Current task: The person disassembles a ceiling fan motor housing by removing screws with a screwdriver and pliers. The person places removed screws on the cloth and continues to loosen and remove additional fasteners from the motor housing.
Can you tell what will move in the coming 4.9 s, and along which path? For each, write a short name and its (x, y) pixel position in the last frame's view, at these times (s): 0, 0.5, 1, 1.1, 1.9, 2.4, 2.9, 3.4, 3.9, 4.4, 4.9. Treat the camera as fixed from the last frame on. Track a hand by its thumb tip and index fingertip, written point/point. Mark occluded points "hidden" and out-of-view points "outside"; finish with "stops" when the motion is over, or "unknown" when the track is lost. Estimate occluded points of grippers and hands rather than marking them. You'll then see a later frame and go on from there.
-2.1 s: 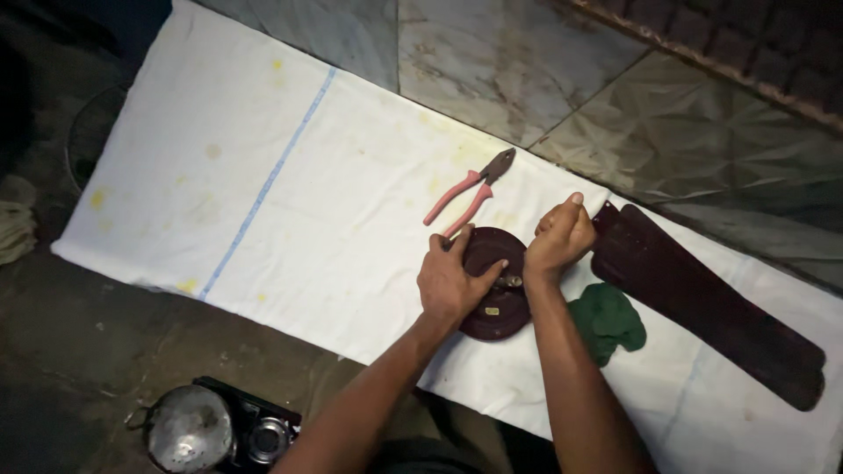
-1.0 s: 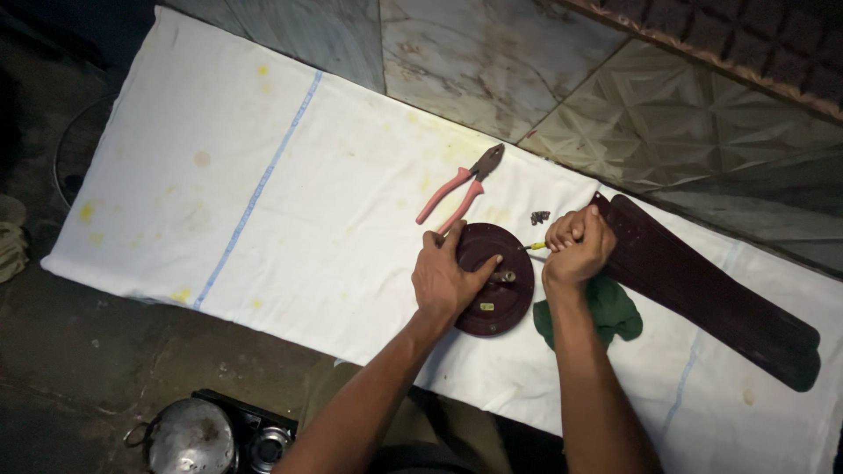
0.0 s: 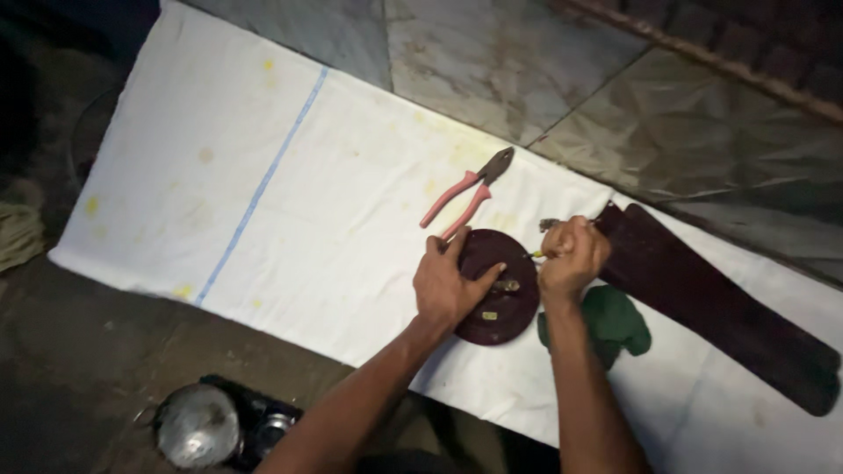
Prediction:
green and yellow screwdriver: (541, 254) (546, 249) (543, 253) (543, 253) (544, 254) (549, 250) (547, 258) (556, 273) (549, 260) (526, 255) (520, 254)
left hand: (503, 269)/(465, 227) (504, 268)/(466, 225) (504, 268)/(465, 226) (505, 268)/(465, 223) (504, 270)/(466, 226) (504, 267)/(465, 223) (502, 275)/(470, 228) (506, 279)/(460, 233) (490, 280)/(446, 268) (486, 278)/(447, 261) (491, 271)/(450, 257)
right hand: (583, 218)/(574, 247) (589, 218)/(582, 246) (583, 224)/(568, 252) (552, 223)/(543, 252) (581, 220)/(570, 250) (597, 222)/(592, 250) (542, 242)/(548, 237) (558, 282)/(558, 262) (556, 266)/(563, 255) (530, 253)/(531, 250) (526, 251)/(530, 251)

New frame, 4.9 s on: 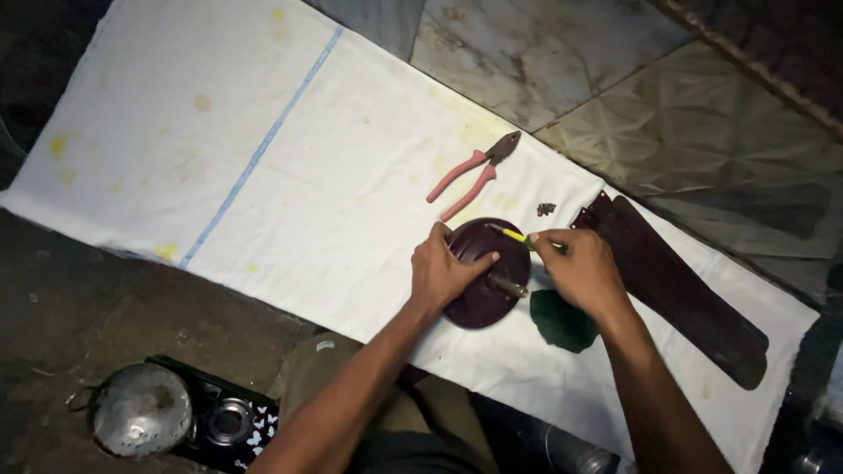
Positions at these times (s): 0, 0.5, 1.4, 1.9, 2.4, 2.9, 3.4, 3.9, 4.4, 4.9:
green and yellow screwdriver: (528, 241) (534, 241) (539, 242) (540, 241) (543, 245) (541, 246) (543, 249) (542, 247) (543, 247) (549, 252)
left hand: (496, 256)/(453, 240) (501, 256)/(466, 227) (507, 259)/(479, 214) (505, 260)/(478, 213) (511, 273)/(473, 220) (507, 267)/(488, 226) (510, 267)/(490, 225) (511, 267)/(491, 226) (511, 269)/(490, 227) (509, 273)/(498, 229)
right hand: (537, 238)/(536, 239) (539, 237)/(542, 235) (540, 242)/(532, 235) (545, 245)/(537, 233) (546, 244)/(534, 244) (542, 246)/(532, 243) (546, 248)/(533, 246) (543, 251)/(532, 247) (545, 249)/(533, 244) (553, 255)/(540, 255)

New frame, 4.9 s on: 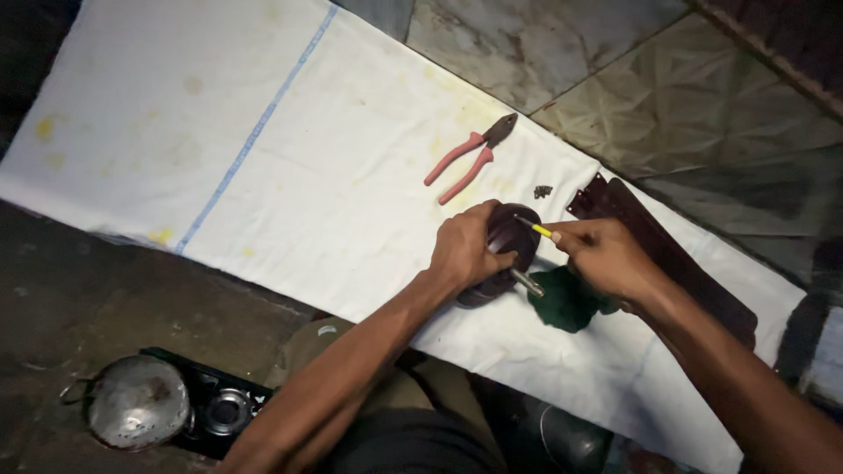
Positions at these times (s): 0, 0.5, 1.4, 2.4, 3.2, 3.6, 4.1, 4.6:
right hand: (557, 238)/(543, 239) (564, 239)/(555, 225) (570, 232)/(573, 230) (559, 229)/(561, 239) (561, 230)/(561, 237) (557, 229)/(560, 234) (558, 229)/(560, 234) (549, 229)/(552, 229)

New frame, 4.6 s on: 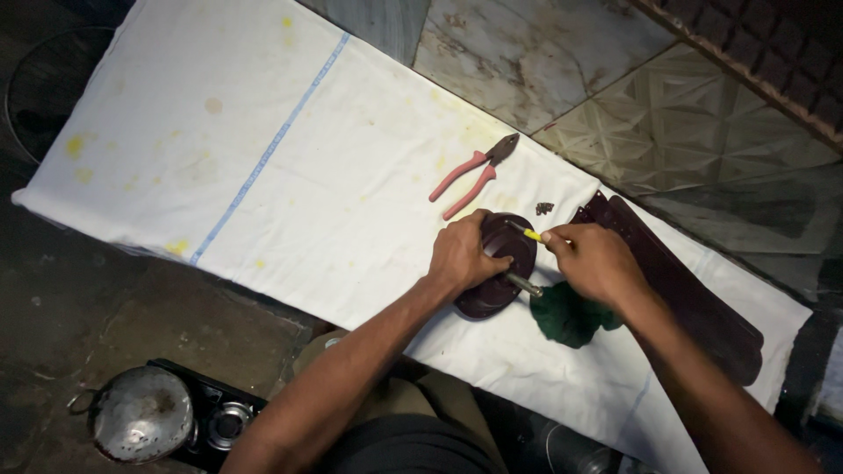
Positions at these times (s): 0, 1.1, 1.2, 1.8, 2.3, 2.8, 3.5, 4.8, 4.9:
green and yellow screwdriver: (544, 240) (543, 238) (541, 239) (540, 238) (540, 237) (545, 236) (513, 224) (520, 214) (540, 220)
left hand: (511, 262)/(491, 223) (509, 262)/(488, 224) (510, 262)/(489, 222) (510, 262)/(489, 222) (510, 263)/(489, 222) (511, 262)/(493, 223) (489, 259)/(465, 219) (484, 252)/(454, 206) (478, 255)/(449, 211)
right hand: (545, 235)/(548, 237) (545, 236)/(547, 239) (544, 237)/(547, 239) (544, 236)/(548, 238) (546, 236)/(549, 238) (547, 254)/(543, 235) (500, 225)/(509, 217) (516, 213)/(528, 208) (541, 216)/(552, 213)

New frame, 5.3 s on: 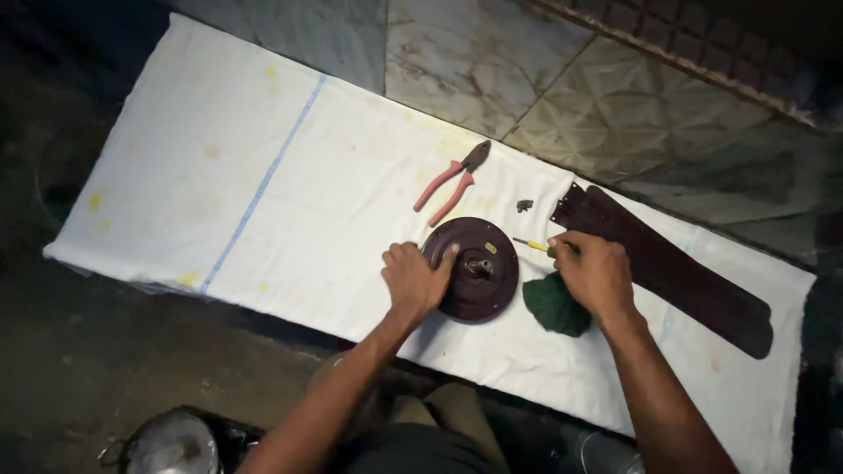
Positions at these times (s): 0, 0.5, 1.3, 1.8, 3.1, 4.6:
green and yellow screwdriver: (548, 249) (504, 231) (499, 219) (493, 217) (504, 225) (496, 218)
left hand: (457, 251)/(418, 254) (479, 249)/(442, 218) (481, 247)/(446, 220) (480, 246)/(447, 218) (483, 257)/(452, 242) (486, 249)/(453, 239)
right hand: (553, 243)/(555, 241) (500, 237)/(508, 223) (493, 223)/(503, 212) (488, 220)/(500, 212) (506, 228)/(516, 224) (502, 223)/(497, 219)

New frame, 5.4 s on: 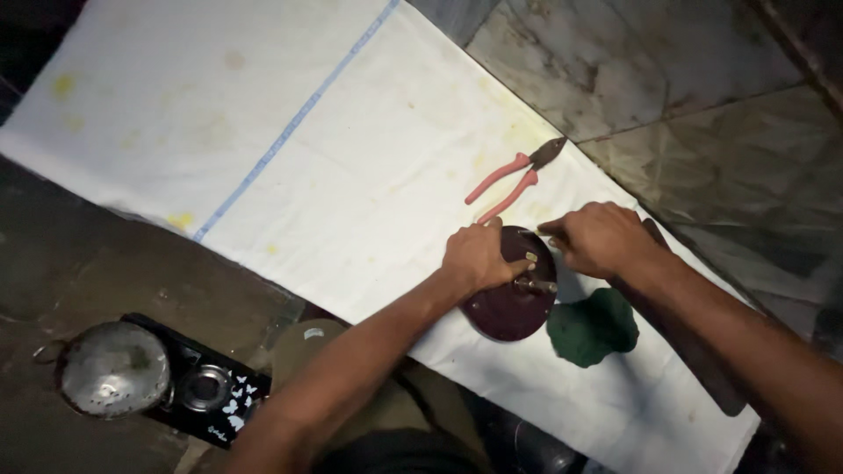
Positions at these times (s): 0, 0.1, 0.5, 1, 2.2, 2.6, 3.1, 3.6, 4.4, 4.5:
green and yellow screwdriver: (548, 237) (552, 235) (559, 256) (564, 272) (567, 262) (564, 260) (570, 263) (566, 267) (557, 258) (560, 257)
left hand: (529, 265)/(493, 236) (532, 265)/(492, 235) (531, 279)/(493, 243) (530, 285)/(522, 230) (532, 276)/(511, 232) (533, 277)/(520, 233) (536, 279)/(517, 238) (532, 279)/(516, 235) (531, 273)/(511, 233) (532, 275)/(514, 228)
right hand: (563, 246)/(541, 231) (559, 242)/(542, 228) (561, 259)/(554, 250) (570, 284)/(558, 258) (574, 274)/(562, 251) (564, 270)/(551, 251) (575, 273)/(559, 247) (569, 277)/(556, 250) (556, 264)/(548, 247) (558, 255)/(541, 247)

